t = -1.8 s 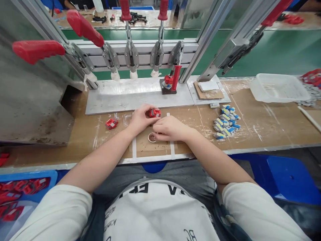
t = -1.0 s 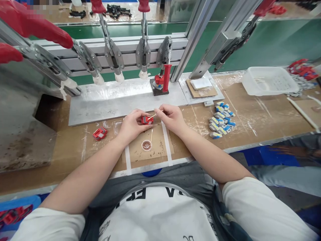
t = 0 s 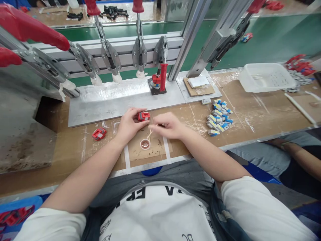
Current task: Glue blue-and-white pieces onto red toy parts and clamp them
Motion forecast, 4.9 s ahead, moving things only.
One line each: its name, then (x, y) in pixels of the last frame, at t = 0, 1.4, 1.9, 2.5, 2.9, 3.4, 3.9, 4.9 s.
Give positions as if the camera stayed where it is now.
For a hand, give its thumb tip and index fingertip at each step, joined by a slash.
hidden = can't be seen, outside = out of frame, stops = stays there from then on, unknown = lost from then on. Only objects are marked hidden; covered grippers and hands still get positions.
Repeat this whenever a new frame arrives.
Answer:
red toy part: (143, 116) (133, 112) (137, 121) (186, 87) (202, 77) (201, 72) (201, 74) (202, 78)
thin glue applicator stick: (150, 133) (144, 143) stops
blue-and-white piece: hidden (150, 109) (147, 118) (195, 87) hidden hidden hidden hidden
red-handled toggle clamp: (163, 77) (163, 77) (163, 77) (163, 77) (163, 77) (163, 77) (163, 77) (179, 32)
red-handled toggle press on upright bracket: (256, 5) (256, 5) (256, 5) (256, 5) (256, 5) outside (233, 60) (217, 74)
left hand: (149, 122)/(146, 112) (140, 117)/(137, 106) (138, 120)/(144, 115) (195, 94)/(194, 83) (207, 84)/(207, 77) (204, 79)/(202, 72) (205, 80)/(201, 74) outside/(181, 28)
right hand: (146, 126)/(157, 131) (148, 111)/(145, 107) (143, 114)/(141, 111) (193, 80)/(186, 93) (203, 74)/(200, 81) outside (234, 66)/(234, 51) (156, 92)/(154, 93)

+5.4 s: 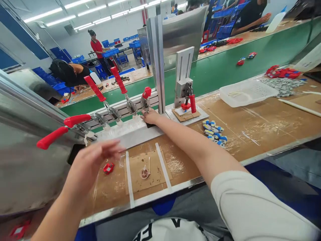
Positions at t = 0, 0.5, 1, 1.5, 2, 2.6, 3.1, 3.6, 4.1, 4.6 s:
red toy part: (108, 167) (108, 167) (135, 148) (140, 150) (140, 151) (140, 151) (138, 147) (136, 147) (134, 147) (138, 147)
thin glue applicator stick: (144, 171) (144, 171) (143, 172) (144, 151) (142, 146) (141, 146) (143, 172) stops
blue-and-white piece: hidden hidden hidden hidden hidden hidden hidden (183, 135) (142, 139) (139, 146)
left hand: (105, 145)/(118, 142) (103, 181)/(100, 175) (139, 152)/(137, 147) (144, 154)/(144, 147) (144, 155)/(144, 148) (144, 153)/(144, 146) (142, 150)/(141, 144) (141, 150)/(140, 143) (139, 150)/(137, 145) (135, 148)/(137, 146)

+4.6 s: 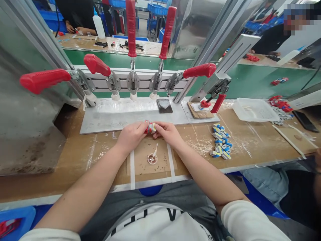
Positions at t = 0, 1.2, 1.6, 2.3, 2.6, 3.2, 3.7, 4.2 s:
red toy part: (148, 129) (170, 106) (167, 103) (170, 100) (168, 100) (164, 98) (165, 100) (162, 102)
blue-and-white piece: (153, 128) (177, 109) hidden hidden hidden hidden hidden hidden
red-handled toggle clamp: (200, 71) (200, 71) (200, 71) (200, 71) (200, 71) (201, 68) (183, 103) (173, 99)
left hand: (145, 129)/(147, 127) (174, 112)/(169, 102) (169, 108)/(169, 101) (171, 103)/(164, 96) (170, 101)/(165, 98) (168, 100)/(165, 96) (167, 102)/(166, 99) (168, 102)/(166, 99)
right hand: (153, 125)/(149, 125) (172, 109)/(170, 108) (167, 108)/(163, 104) (171, 110)/(168, 103) (169, 110)/(167, 101) (204, 39)/(183, 66) (181, 99)/(179, 97) (172, 106)/(168, 103)

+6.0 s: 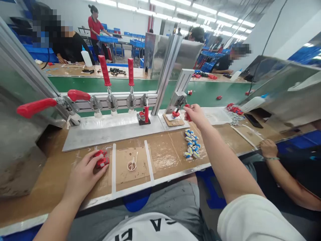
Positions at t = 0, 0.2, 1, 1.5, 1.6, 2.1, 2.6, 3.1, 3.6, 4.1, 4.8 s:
red toy part: (176, 114) (176, 114) (187, 113) hidden hidden hidden hidden hidden hidden hidden hidden
red toy part: (103, 162) (103, 160) (103, 160) (103, 159) (102, 160) (132, 138) (132, 142) (133, 143) stops
thin glue applicator stick: (132, 163) (132, 163) (132, 163) (132, 163) (132, 163) (132, 163) (132, 163) (138, 152) (138, 139) (140, 141) (140, 141)
red-handled toggle press on upright bracket: (187, 108) (191, 80) (184, 113) stops
right hand: (185, 103)/(191, 106) (207, 63)/(199, 72) (182, 113)/(184, 112) (195, 100)/(196, 98) (196, 104)/(196, 102) (142, 149)/(152, 149) (130, 161)/(140, 161) (138, 144)/(146, 150) (139, 133)/(147, 141) stops

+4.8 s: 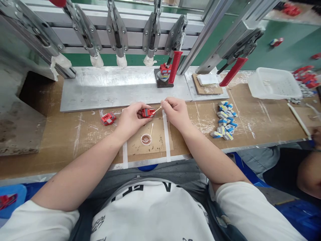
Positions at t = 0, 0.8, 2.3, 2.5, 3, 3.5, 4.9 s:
red toy part: (147, 113) (146, 110) (137, 100) (141, 103) (144, 106) (145, 104) (210, 69)
thin glue applicator stick: (157, 110) (151, 134) (146, 138) stops
blue-and-white piece: hidden hidden (159, 94) (161, 95) (151, 103) (151, 101) hidden
red-handled toggle press on upright bracket: (233, 72) (233, 72) (233, 72) (233, 72) (233, 72) (233, 72) (319, 17)
left hand: (152, 118)/(151, 111) (151, 116)/(149, 108) (141, 106)/(139, 93) (143, 110)/(138, 95) (148, 112)/(147, 98) (150, 112)/(148, 97) (215, 76)/(210, 70)
right hand: (160, 100)/(170, 111) (149, 128)/(162, 132) (160, 89)/(151, 89) (163, 93)/(156, 87) (153, 106)/(144, 96) (153, 106)/(144, 95) outside/(290, 29)

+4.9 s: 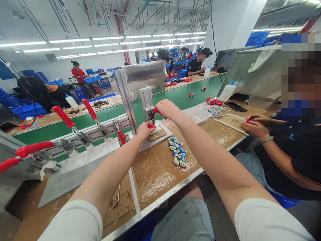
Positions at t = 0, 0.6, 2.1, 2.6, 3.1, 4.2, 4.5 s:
red toy part: (80, 196) (80, 196) (80, 196) (80, 196) (80, 196) (116, 173) (117, 174)
thin glue applicator stick: (115, 201) (115, 201) (115, 201) (115, 201) (115, 201) (114, 197) (118, 169)
red-handled toggle clamp: (121, 137) (121, 137) (117, 136) (114, 122) stops
red-handled toggle press on upright bracket: (157, 110) (158, 117) (156, 126) stops
left hand: (155, 129)/(152, 127) (157, 128)/(154, 127) (125, 133)/(124, 137) (98, 112)/(114, 120) (70, 202)/(71, 192) (117, 178)/(119, 169) (119, 180)/(121, 170)
right hand: (158, 107)/(156, 112) (160, 116)/(155, 113) (122, 141)/(121, 136) (117, 135)/(122, 137) (120, 134)/(121, 134) (110, 194)/(124, 186) (117, 163)/(128, 166)

